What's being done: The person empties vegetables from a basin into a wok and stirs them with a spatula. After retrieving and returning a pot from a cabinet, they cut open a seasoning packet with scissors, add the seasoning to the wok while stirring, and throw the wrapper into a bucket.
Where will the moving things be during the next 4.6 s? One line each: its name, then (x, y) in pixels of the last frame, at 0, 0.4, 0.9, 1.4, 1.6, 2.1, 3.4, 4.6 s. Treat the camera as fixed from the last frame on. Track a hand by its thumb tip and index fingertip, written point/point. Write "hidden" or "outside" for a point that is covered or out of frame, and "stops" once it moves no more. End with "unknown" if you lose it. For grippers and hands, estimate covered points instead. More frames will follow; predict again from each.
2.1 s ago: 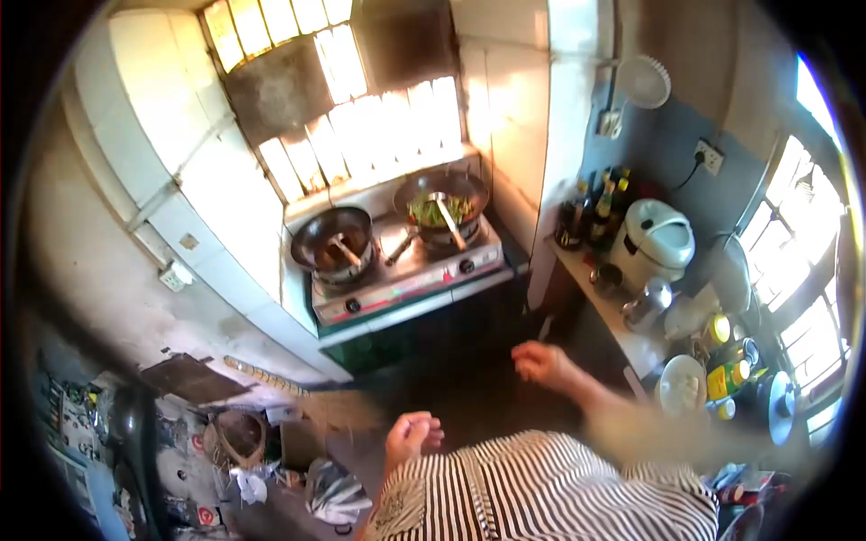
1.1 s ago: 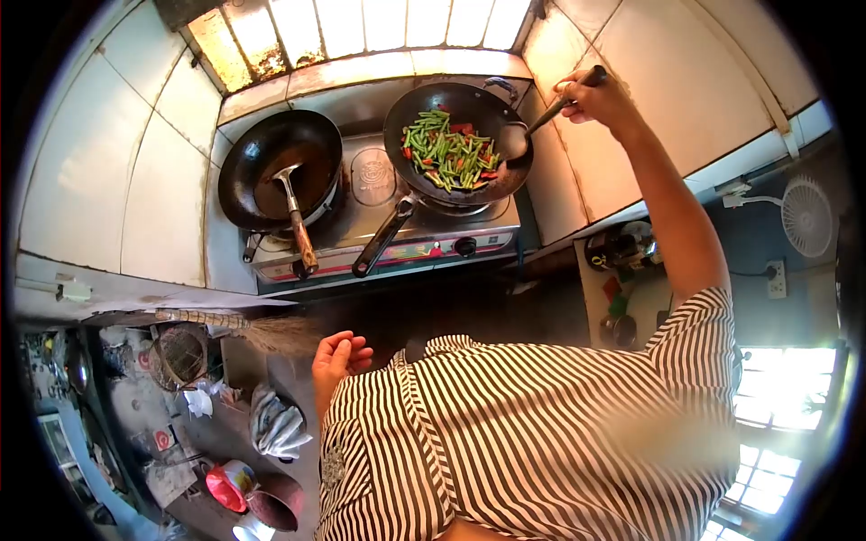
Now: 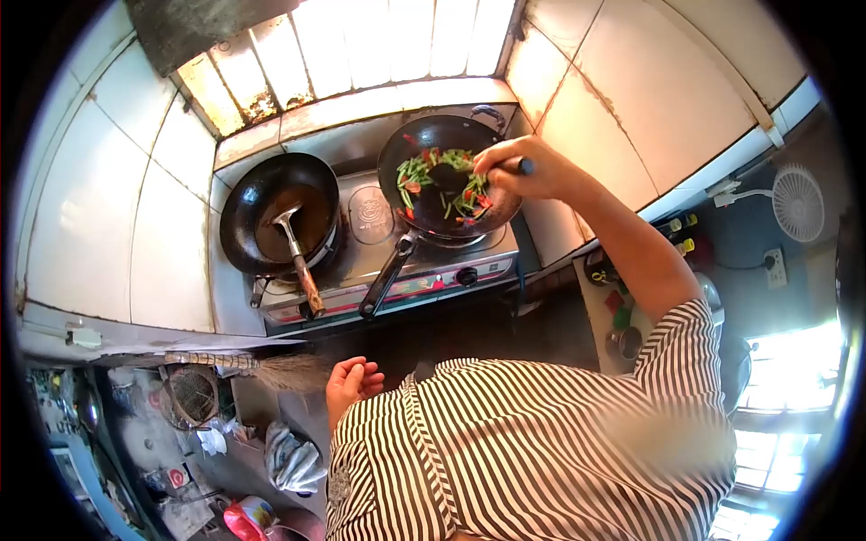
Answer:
long-handled metal spatula: (484, 172) (521, 137) (501, 126) (505, 175) (496, 193) (500, 106) (506, 153) (496, 212)
green beans with red pepper pieces: (442, 184) (446, 175) (442, 186) (457, 191) (454, 191) (450, 183) (450, 188) (462, 172)
left hand: (358, 365)/(362, 360) (363, 365)/(366, 362) (362, 367)/(366, 364) (364, 364)/(368, 360) (366, 361)/(369, 358) (363, 368)/(366, 366) (365, 364)/(368, 361) (401, 339)/(402, 338)
right hand: (498, 175)/(485, 172) (535, 115)/(530, 119) (528, 114)/(521, 113) (561, 168)/(544, 165) (536, 194)/(516, 186) (522, 90)/(513, 87) (517, 122)/(517, 131) (539, 202)/(531, 203)

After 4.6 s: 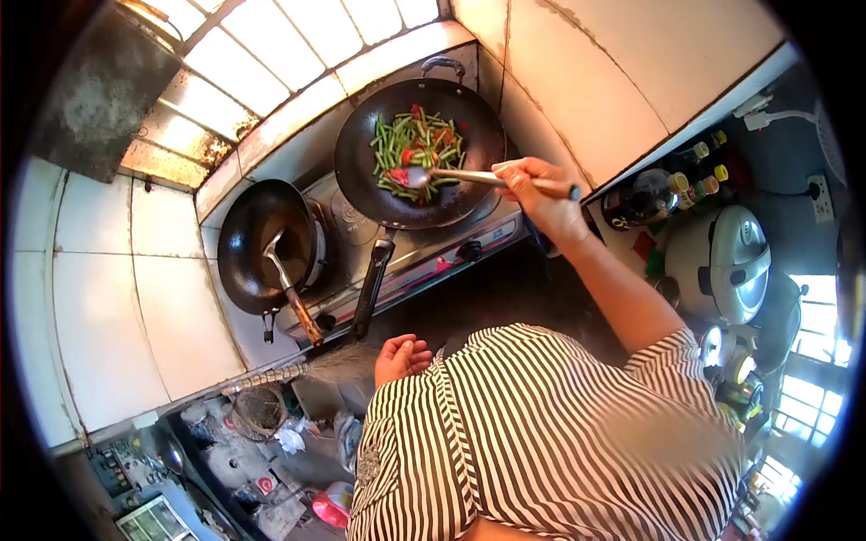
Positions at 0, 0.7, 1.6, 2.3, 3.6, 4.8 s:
long-handled metal spatula: (479, 177) (455, 197) hidden hidden hidden hidden
green beans with red pepper pieces: (417, 153) (385, 180) hidden hidden hidden hidden
left hand: (408, 341)/(410, 337) (372, 372)/(377, 367) (450, 530)/(450, 525) outside outside outside
right hand: (509, 172)/(501, 174) (490, 214)/(484, 196) (416, 445)/(415, 442) (407, 496)/(408, 495) outside outside

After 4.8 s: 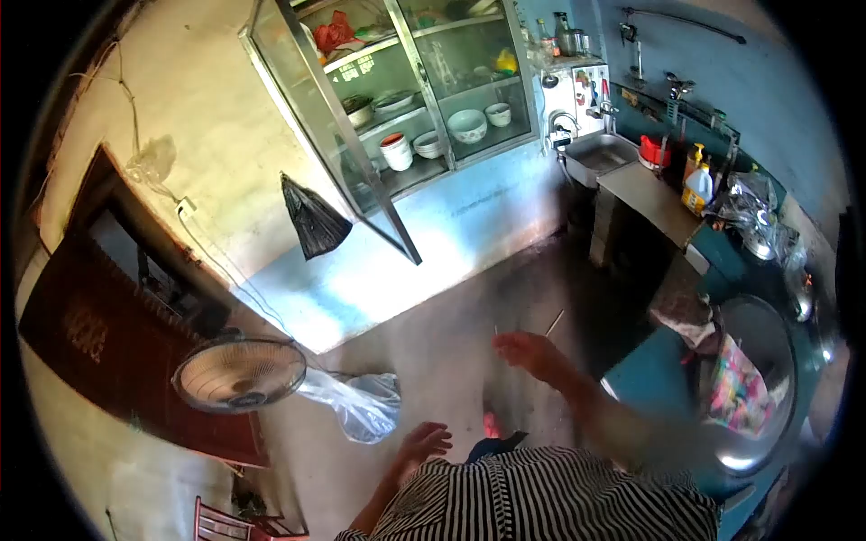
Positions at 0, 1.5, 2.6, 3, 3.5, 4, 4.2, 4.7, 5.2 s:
dark round pot: (356, 112) (356, 112) (355, 119) (352, 106) (377, 160) (363, 214) (368, 213) (371, 270) (444, 469)
metal pot lid with knob: (355, 103) (355, 103) (349, 109) (350, 96) (377, 147) (354, 143) (355, 147) hidden hidden
left hand: (441, 430)/(445, 428) (386, 110)/(388, 115) (340, 121)/(343, 124) (344, 113)/(344, 112) (378, 171)/(375, 171) (361, 237)/(353, 238) (372, 236)/(360, 239) (397, 294)/(383, 302) (491, 451)/(491, 461)
right hand: (505, 350)/(500, 341) (473, 160)/(471, 167) (477, 176)/(474, 183) (451, 156)/(450, 163) (389, 152)/(377, 140) (348, 138)/(344, 131) (346, 143)/(345, 135) (408, 254)/(403, 257) (403, 389)/(404, 396)

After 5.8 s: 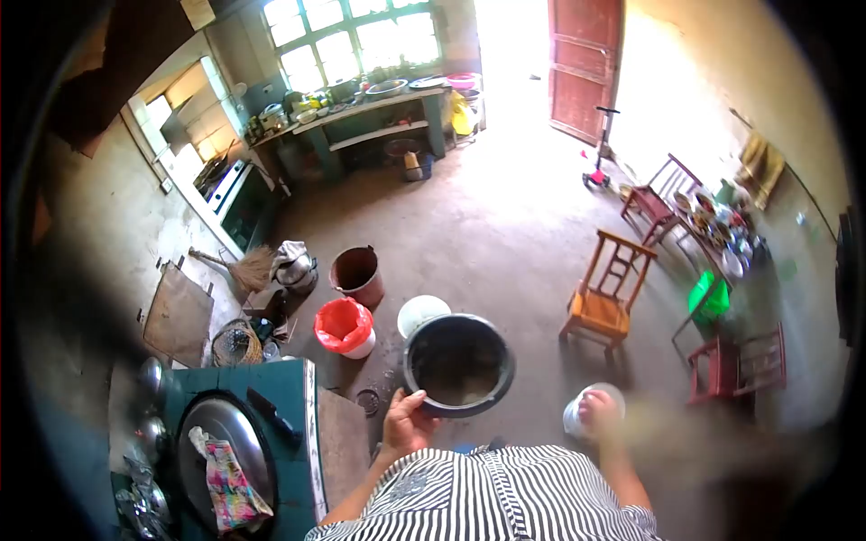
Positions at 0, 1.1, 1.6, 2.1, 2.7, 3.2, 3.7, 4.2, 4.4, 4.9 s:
long-handled metal spatula: hidden hidden (223, 155) (223, 155) (223, 155) (220, 153) (215, 145) (212, 145) (206, 152) (211, 139)
dark round pot: (457, 365) (370, 155) (312, 148) (271, 146) (238, 159) (222, 158) (213, 159) (212, 163) stops
green beans with red pepper pieces: hidden hidden hidden (213, 169) (213, 169) (213, 169) (212, 169) (211, 171) (211, 169) (209, 152)
left hand: (420, 395)/(417, 385) (362, 165)/(362, 167) (310, 156)/(311, 156) (269, 150)/(269, 151) (239, 161)/(241, 162) (224, 153)/(220, 158) (215, 154)/(211, 160) (214, 157)/(210, 164) (213, 158)/(209, 164) (208, 162)/(205, 167)
right hand: (589, 396)/(584, 394) (472, 165)/(471, 166) (413, 157)/(413, 159) (335, 144)/(336, 146) (251, 142)/(251, 144) (223, 150)/(223, 155) (213, 143)/(214, 145) (211, 144)/(211, 146) (209, 150)/(207, 152) (216, 137)/(214, 138)

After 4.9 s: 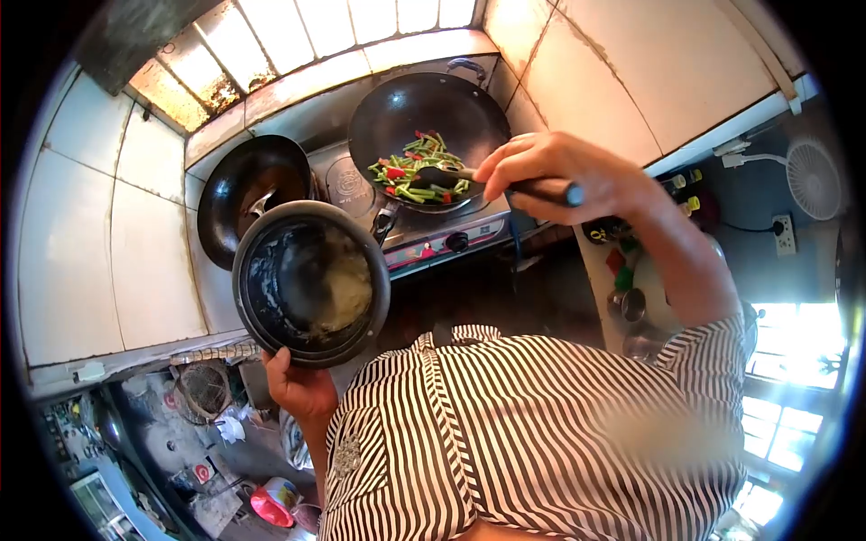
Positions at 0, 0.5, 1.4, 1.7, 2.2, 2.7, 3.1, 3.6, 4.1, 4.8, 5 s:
long-handled metal spatula: (487, 180) (525, 118) (415, 170) (492, 154) (506, 207) (482, 203) (508, 141) (446, 157) (452, 174) (463, 187) (456, 180)
dark round pot: (311, 284) (297, 277) (287, 261) (296, 212) (352, 175) (358, 164) (327, 168) (288, 203) (281, 253) (321, 345) (317, 387)
green beans with red pepper pieces: (422, 170) (421, 146) (413, 154) (425, 163) (425, 163) (425, 163) (425, 163) (425, 163) (415, 158) (423, 162) (423, 162)
left hand: (281, 352)/(271, 322) (264, 342)/(258, 318) (247, 326)/(258, 302) (261, 264)/(252, 250) (297, 189)/(290, 196) (306, 180)/(296, 189) (289, 197)/(281, 198) (248, 248)/(242, 248) (247, 312)/(240, 304) (324, 414)/(303, 401) (327, 441)/(317, 432)
right hand: (524, 199)/(505, 196) (542, 87)/(538, 91) (425, 232)/(414, 217) (530, 200)/(525, 186) (576, 272)/(563, 267) (586, 213)/(565, 205) (612, 182)/(593, 170) (489, 209)/(478, 200) (500, 231)/(485, 224) (494, 241)/(482, 236) (494, 230)/(478, 213)

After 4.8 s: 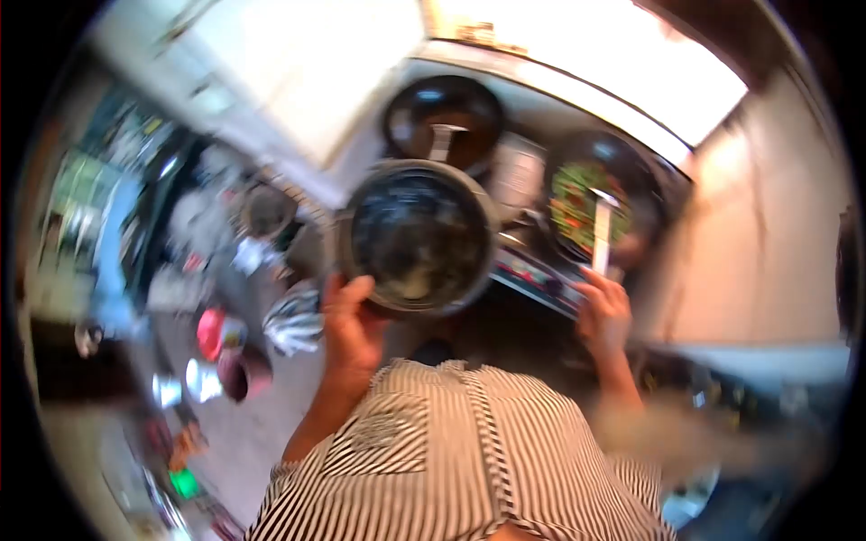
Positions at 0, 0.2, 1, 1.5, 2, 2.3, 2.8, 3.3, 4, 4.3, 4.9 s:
dark round pot: (417, 238) (382, 261) (184, 470) (181, 481) (165, 481) (146, 448) (117, 419) (101, 364) (75, 276) (74, 255) (68, 244)
left hand: (365, 283)/(360, 260) (340, 304)/(340, 292) (201, 502)/(196, 496) (190, 501)/(189, 496) (173, 495)/(173, 493) (154, 461)/(156, 462) (122, 428)/(122, 428) (101, 377)/(102, 375) (75, 284)/(76, 285) (73, 262)/(74, 263) (67, 252)/(68, 251)
right hand: (588, 299)/(584, 287) (593, 295)/(593, 271) (311, 378)/(314, 378) (309, 373)/(312, 375) (197, 385)/(199, 386) (204, 387)/(206, 387) (149, 373)/(151, 374) (150, 347)/(152, 349) (118, 282)/(120, 283) (119, 264)/(121, 266) (81, 237)/(80, 236)

